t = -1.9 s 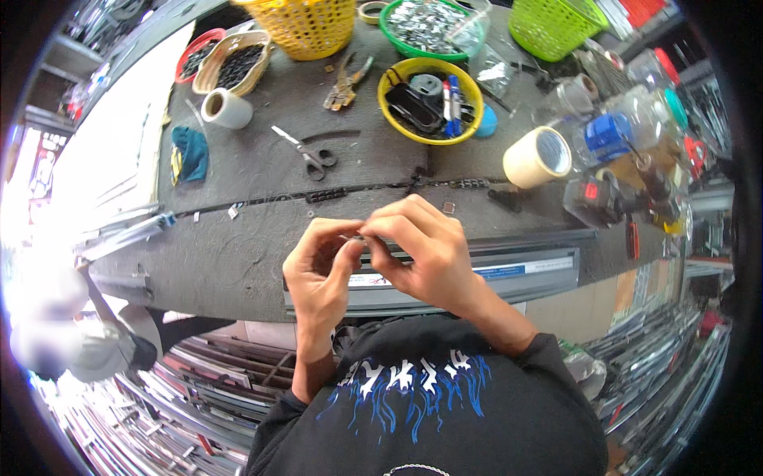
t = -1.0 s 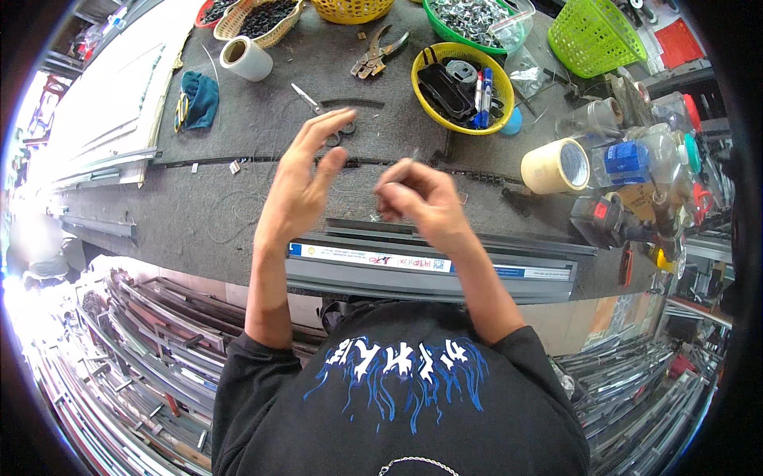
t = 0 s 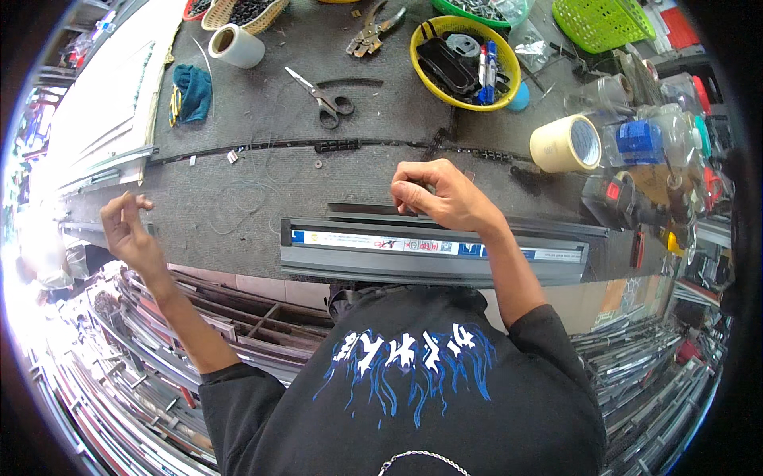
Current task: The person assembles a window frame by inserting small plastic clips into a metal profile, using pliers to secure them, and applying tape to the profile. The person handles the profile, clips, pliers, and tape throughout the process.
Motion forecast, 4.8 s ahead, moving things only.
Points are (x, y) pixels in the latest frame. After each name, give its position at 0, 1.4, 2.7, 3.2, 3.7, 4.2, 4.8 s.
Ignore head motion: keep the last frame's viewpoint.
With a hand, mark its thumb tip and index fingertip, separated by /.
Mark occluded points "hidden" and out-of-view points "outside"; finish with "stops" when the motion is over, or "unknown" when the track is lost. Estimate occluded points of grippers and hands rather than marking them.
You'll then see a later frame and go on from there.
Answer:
long dark grey metal profile: (477, 221) (477, 221) (522, 247) (505, 261) (485, 341) (448, 353) (441, 353)
orange-handled cutting pliers: (638, 244) (638, 244) (456, 355) (346, 346) (269, 381) (268, 400) (273, 390)
thin grey cord: (244, 196) (254, 240) stops
left hand: (132, 198)/(134, 196) (309, 181)/(304, 154) (433, 239)/(398, 239) (428, 244)/(420, 250) (422, 309)/(417, 358) (397, 349)/(400, 386) (387, 356)/(388, 379)
right hand: (392, 190)/(400, 202) (646, 232)/(656, 233) (452, 340)/(443, 324) (330, 327)/(331, 319) (242, 375)/(247, 359) (241, 391)/(244, 389) (249, 382)/(246, 381)

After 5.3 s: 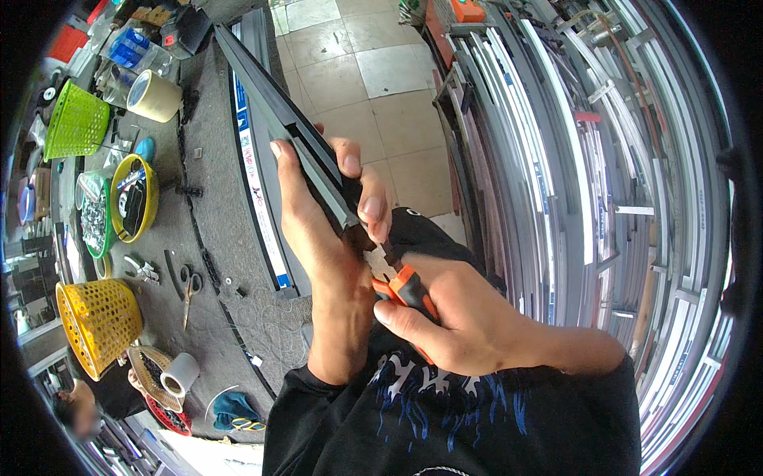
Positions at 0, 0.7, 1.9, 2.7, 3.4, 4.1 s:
long dark grey metal profile: (265, 95) (269, 99) (266, 88) (246, 147) (263, 142) (263, 142)
orange-handled cutting pliers: (397, 283) (396, 280) (406, 331) (268, 160) (196, 175) (196, 175)
thin grey cord: (262, 327) (262, 327) (262, 327) (262, 327) (262, 327) (244, 383)
left hand: (262, 144)/(322, 124) (260, 147)/(321, 124) (225, 119)/(278, 98) (253, 256)/(260, 261) (267, 318)/(264, 319) (250, 304)/(244, 312)
right hand: (376, 303)/(382, 292) (394, 317)/(420, 313) (402, 367)/(410, 351) (285, 169)/(291, 166) (225, 238)/(214, 244) (233, 293)/(227, 296)

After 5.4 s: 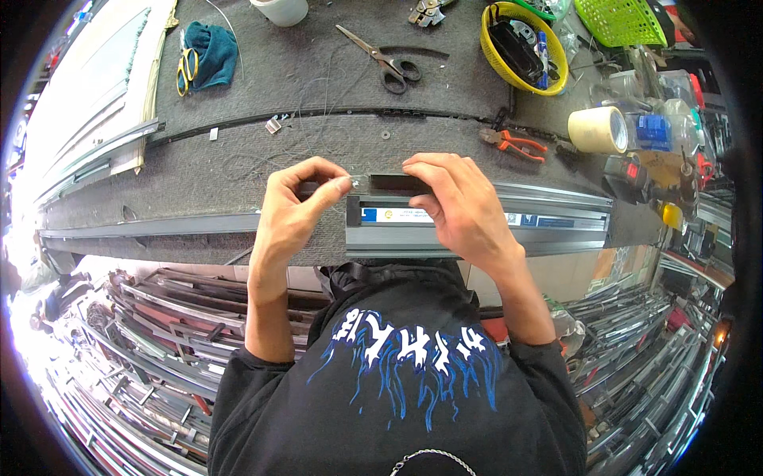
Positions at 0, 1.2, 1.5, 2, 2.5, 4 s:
long dark grey metal profile: (501, 192) (517, 202) (522, 202) (525, 204) (527, 205) (534, 211)
small black plastic end clip: (310, 190) (351, 204) (359, 209) (376, 215) (370, 216) (385, 237)
thin grey cord: (268, 161) (279, 166) (280, 166) (279, 166) (282, 161) (289, 159)
left hand: (345, 185)/(345, 186) (348, 222)/(352, 190) (354, 219)/(363, 187) (357, 221)/(377, 185) (372, 226)/(366, 195) (387, 250)/(397, 202)
right hand: (411, 202)/(413, 169) (435, 225)/(414, 205) (440, 228)/(422, 203) (436, 227)/(440, 211) (436, 231)/(442, 213) (451, 244)/(475, 225)

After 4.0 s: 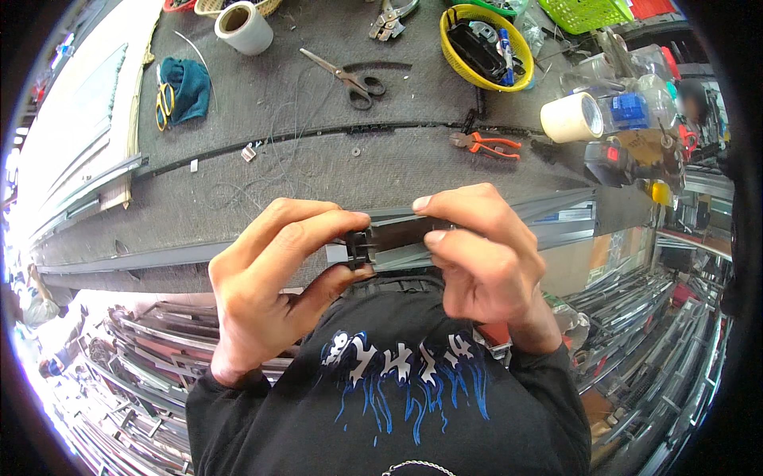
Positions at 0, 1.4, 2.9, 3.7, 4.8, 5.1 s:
long dark grey metal profile: (515, 209) (687, 413) (636, 428) (642, 419) (648, 411) (672, 406)
small black plastic end clip: (351, 250) (659, 447) (591, 474) (586, 474) outside (623, 474)
thin grey cord: (256, 184) hidden (592, 466) (586, 469) (577, 475) (633, 438)
left hand: (355, 263)/(355, 214) (637, 444)/(680, 417) (577, 459)/(614, 451) (560, 467)/(598, 463) (552, 475)/(600, 460) (598, 420)/(662, 383)

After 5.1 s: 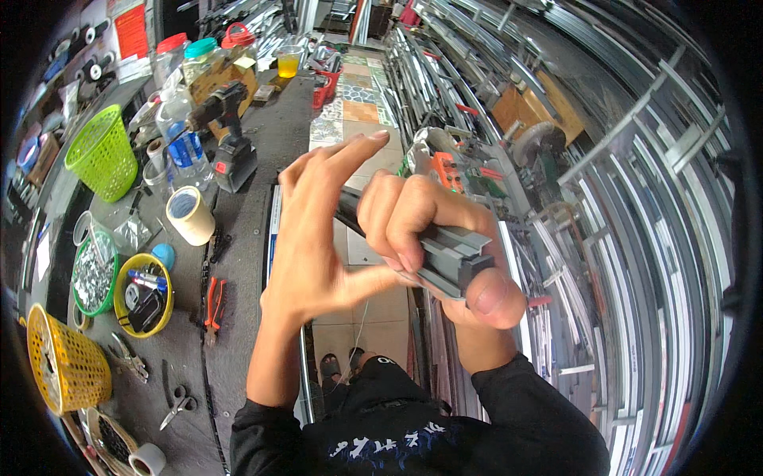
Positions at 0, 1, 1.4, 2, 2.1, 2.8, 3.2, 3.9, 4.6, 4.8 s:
long dark grey metal profile: (352, 208) (418, 201) (323, 190) (201, 269) (210, 249) (335, 188) (343, 189) (341, 225) (196, 288) (188, 308)
orange-handled cutting pliers: (213, 314) (213, 314) (213, 314) (250, 308) (265, 306) (471, 256) (613, 327) (477, 312) (298, 272) (227, 263)
small black plastic end clip: (475, 269) (554, 262) (376, 220) (161, 366) (169, 330) (316, 246) (391, 206) (386, 247) (161, 405) (160, 420)
thin grey cord: (361, 324) (338, 282) (293, 344) (241, 415) (231, 428) hidden hidden (342, 330) (191, 419) (213, 445)
left hand: (417, 264)/(379, 160) (435, 229)/(376, 187) (309, 221)/(272, 184) (175, 358)/(178, 263) (208, 306)/(185, 237) (422, 182)/(390, 188) (411, 186)/(391, 191) (408, 215)/(378, 225) (154, 455)/(166, 379) (150, 449)/(166, 400)
right hand: (493, 305)/(409, 257) (563, 336)/(474, 267) (480, 168)/(416, 111) (236, 304)/(213, 286) (255, 306)/(241, 279) (432, 322)/(463, 243) (492, 365)/(543, 259) (429, 351)/(450, 302) (311, 311)/(290, 288) (238, 290)/(229, 271)

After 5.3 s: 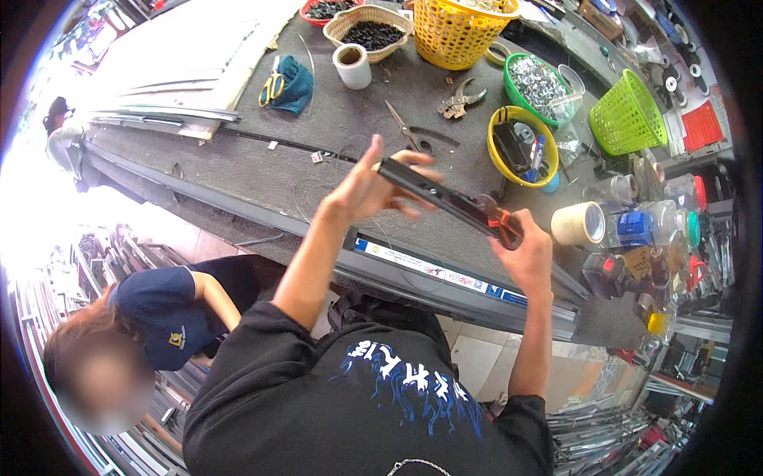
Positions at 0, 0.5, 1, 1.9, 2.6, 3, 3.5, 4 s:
long dark grey metal profile: (459, 208) (471, 244) (471, 244) (497, 266) (479, 259) (468, 254) (452, 255) (470, 200)
orange-handled cutting pliers: (501, 221) (461, 227) (456, 191) (465, 195) stops
small black plastic end clip: (383, 167) (368, 195) hidden hidden hidden hidden hidden hidden
left hand: (377, 135)/(418, 177) (277, 157)/(270, 164) (348, 188)/(355, 164) (398, 210)/(396, 201) (385, 227)/(394, 212) (372, 207)/(375, 197) (336, 192)/(346, 188) (368, 216)/(371, 209)
right hand: (492, 240)/(509, 222) (462, 246)/(472, 226) (443, 212)/(457, 193) (528, 267)/(535, 268) (546, 287)/(554, 274) (544, 284)/(554, 271) (561, 283)/(561, 281) (583, 274)/(580, 275)

